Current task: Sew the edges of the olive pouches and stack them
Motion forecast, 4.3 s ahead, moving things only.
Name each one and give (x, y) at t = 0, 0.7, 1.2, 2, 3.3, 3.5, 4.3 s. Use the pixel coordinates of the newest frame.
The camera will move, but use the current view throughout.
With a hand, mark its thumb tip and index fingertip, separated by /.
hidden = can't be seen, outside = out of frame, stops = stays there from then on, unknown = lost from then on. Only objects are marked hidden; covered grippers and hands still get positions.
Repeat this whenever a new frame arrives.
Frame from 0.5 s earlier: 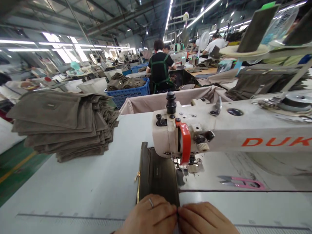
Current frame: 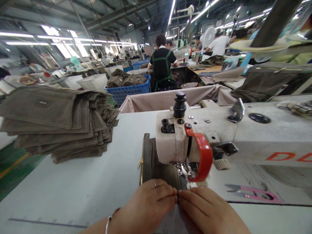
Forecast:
olive zippered pouch: (159, 173) (156, 154) (154, 156) (150, 193) (151, 174) (152, 168) (151, 168)
left hand: (174, 206)/(182, 202) (172, 168)/(173, 168) (154, 179)/(157, 167) (170, 228)/(178, 199) (178, 195)/(185, 189) (176, 188)/(183, 181) (175, 185)/(178, 183)
right hand: (188, 211)/(177, 203) (186, 183)/(176, 175) (188, 185)/(179, 181) (186, 206)/(177, 203) (191, 193)/(179, 185) (192, 190)/(178, 178) (189, 187)/(181, 182)

